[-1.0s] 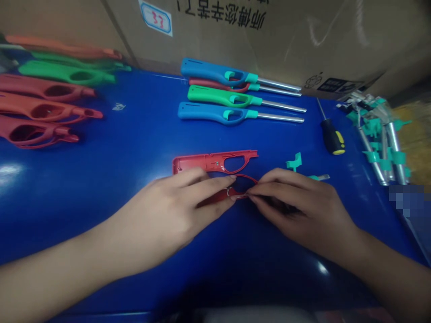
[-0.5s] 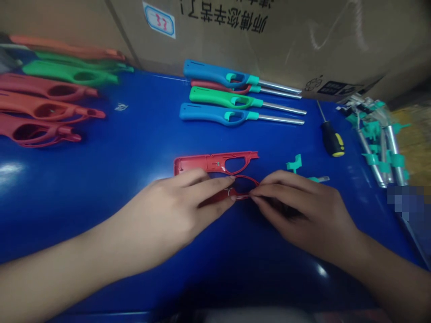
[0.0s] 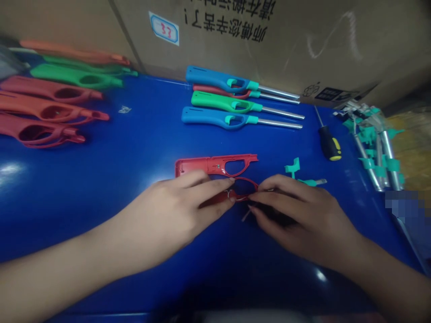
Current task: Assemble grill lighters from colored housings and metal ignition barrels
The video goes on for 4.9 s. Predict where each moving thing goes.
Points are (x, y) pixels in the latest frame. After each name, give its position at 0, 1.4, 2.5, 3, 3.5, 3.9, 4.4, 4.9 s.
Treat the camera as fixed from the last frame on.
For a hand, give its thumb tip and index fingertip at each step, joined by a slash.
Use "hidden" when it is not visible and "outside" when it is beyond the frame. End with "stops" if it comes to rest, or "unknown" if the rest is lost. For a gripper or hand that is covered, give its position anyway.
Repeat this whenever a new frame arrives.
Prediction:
teal plastic trigger: (293, 167) (284, 169) (274, 165) (251, 188) (244, 193) (244, 196) stops
red lighter housing half with metal barrel: (236, 191) (238, 188) (238, 191) (236, 194) (234, 196) (235, 198) stops
left hand: (214, 214)/(232, 201) (214, 208)/(234, 197) (215, 213)/(236, 201) (214, 214)/(230, 202) (221, 214)/(237, 203) (224, 207)/(241, 196) stops
right hand: (257, 207)/(248, 200) (299, 167)/(288, 168) (284, 173)/(286, 176) (270, 191)/(262, 195) (263, 195)/(256, 200) (263, 200)/(257, 203) (264, 203)/(254, 204) (266, 204)/(254, 203)

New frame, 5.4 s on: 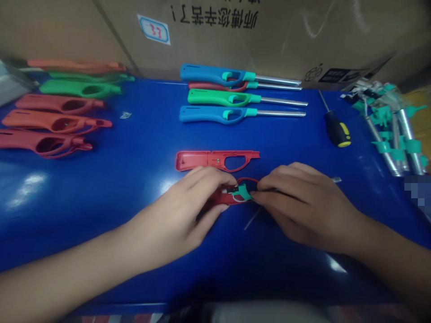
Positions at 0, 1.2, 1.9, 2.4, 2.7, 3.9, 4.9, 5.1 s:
left hand: (225, 203)/(238, 188) (221, 212)/(235, 190) (224, 208)/(232, 192) (224, 209)/(228, 194) (223, 210)/(224, 197) (218, 202)/(236, 184) (218, 201)/(237, 180) (217, 201)/(238, 180)
right hand: (265, 199)/(252, 199) (261, 206)/(247, 187) (257, 214)/(239, 188) (258, 213)/(241, 188) (257, 213)/(241, 189) (317, 138)/(306, 118) (367, 122)/(388, 103) (409, 112)/(430, 95)

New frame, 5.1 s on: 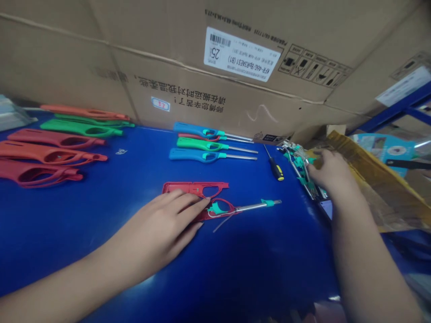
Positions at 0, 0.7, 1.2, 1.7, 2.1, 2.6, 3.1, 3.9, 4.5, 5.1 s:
clear gas tank: hidden hidden (260, 140) (212, 211) (199, 202) (203, 203) (200, 201) (200, 210) (201, 211) (202, 214)
left hand: (198, 221)/(213, 204) (197, 225)/(214, 207) (204, 226)/(215, 200) (213, 221)/(217, 215) (208, 203)/(206, 209) (214, 210)/(204, 221) (202, 201)/(203, 213) (209, 217)/(205, 213) (209, 217)/(210, 214) (209, 221)/(211, 217)
right hand: (307, 163)/(314, 154) (296, 151)/(300, 150) (275, 144)/(275, 142) (213, 225)/(213, 216) (227, 235)/(221, 227) (227, 215)/(227, 215) (221, 210)/(221, 212) (221, 213)/(216, 216) (220, 218)/(219, 224) (223, 213)/(218, 220)

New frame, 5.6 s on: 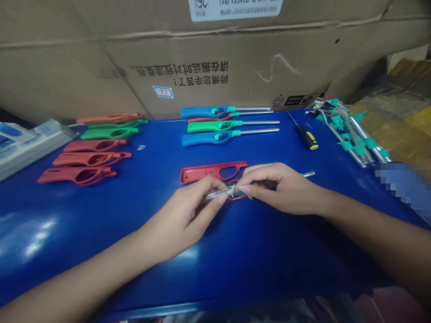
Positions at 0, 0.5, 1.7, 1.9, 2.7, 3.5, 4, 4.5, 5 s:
clear gas tank: (218, 193) (218, 195) (219, 198) (220, 199) (220, 196) (220, 195) (209, 204) stops
left hand: (226, 200)/(230, 196) (226, 201)/(230, 198) (229, 202)/(230, 201) (229, 201)/(230, 201) (230, 199)/(230, 200) (230, 199)/(232, 196) (213, 208)/(217, 204) (213, 204)/(219, 202) (212, 204)/(219, 203)
right hand: (240, 189)/(236, 197) (240, 190)/(237, 199) (238, 192)/(239, 202) (238, 192)/(238, 202) (237, 192)/(237, 196) (238, 192)/(238, 196) (239, 177)/(232, 178) (243, 188)/(229, 182) (242, 217)/(221, 203)

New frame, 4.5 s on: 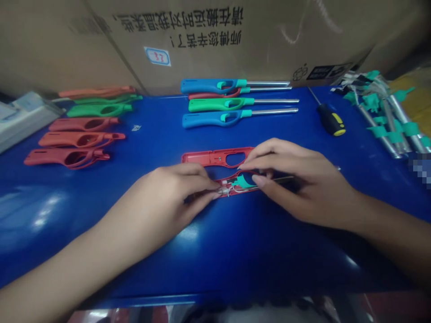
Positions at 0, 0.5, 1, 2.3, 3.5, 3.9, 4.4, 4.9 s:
left hand: (219, 196)/(225, 193) (218, 196)/(226, 194) (219, 197)/(224, 195) (227, 198)/(246, 188) (228, 196)/(243, 190) (229, 195)/(244, 190) (226, 196)/(243, 191) (226, 196)/(242, 191)
right hand: (256, 180)/(239, 172) (252, 211)/(227, 194) (261, 198)/(235, 187) (273, 189)/(259, 191) (268, 199)/(257, 190) (267, 203)/(255, 191) (268, 200)/(255, 190) (266, 203)/(255, 191)

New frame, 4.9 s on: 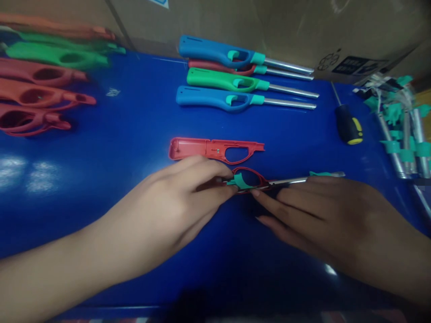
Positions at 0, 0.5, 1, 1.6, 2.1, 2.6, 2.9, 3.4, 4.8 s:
left hand: (220, 202)/(241, 197) (221, 201)/(242, 196) (221, 203)/(242, 198) (223, 201)/(241, 196) (222, 201)/(243, 196) (223, 204)/(244, 196) (222, 208)/(242, 197) (224, 210)/(239, 197) (227, 208)/(237, 196)
right hand: (267, 215)/(255, 198) (267, 218)/(255, 196) (272, 214)/(262, 194) (271, 212)/(264, 195) (268, 216)/(258, 196) (268, 219)/(254, 197) (266, 218)/(252, 196) (267, 218)/(251, 196) (267, 220)/(248, 196)

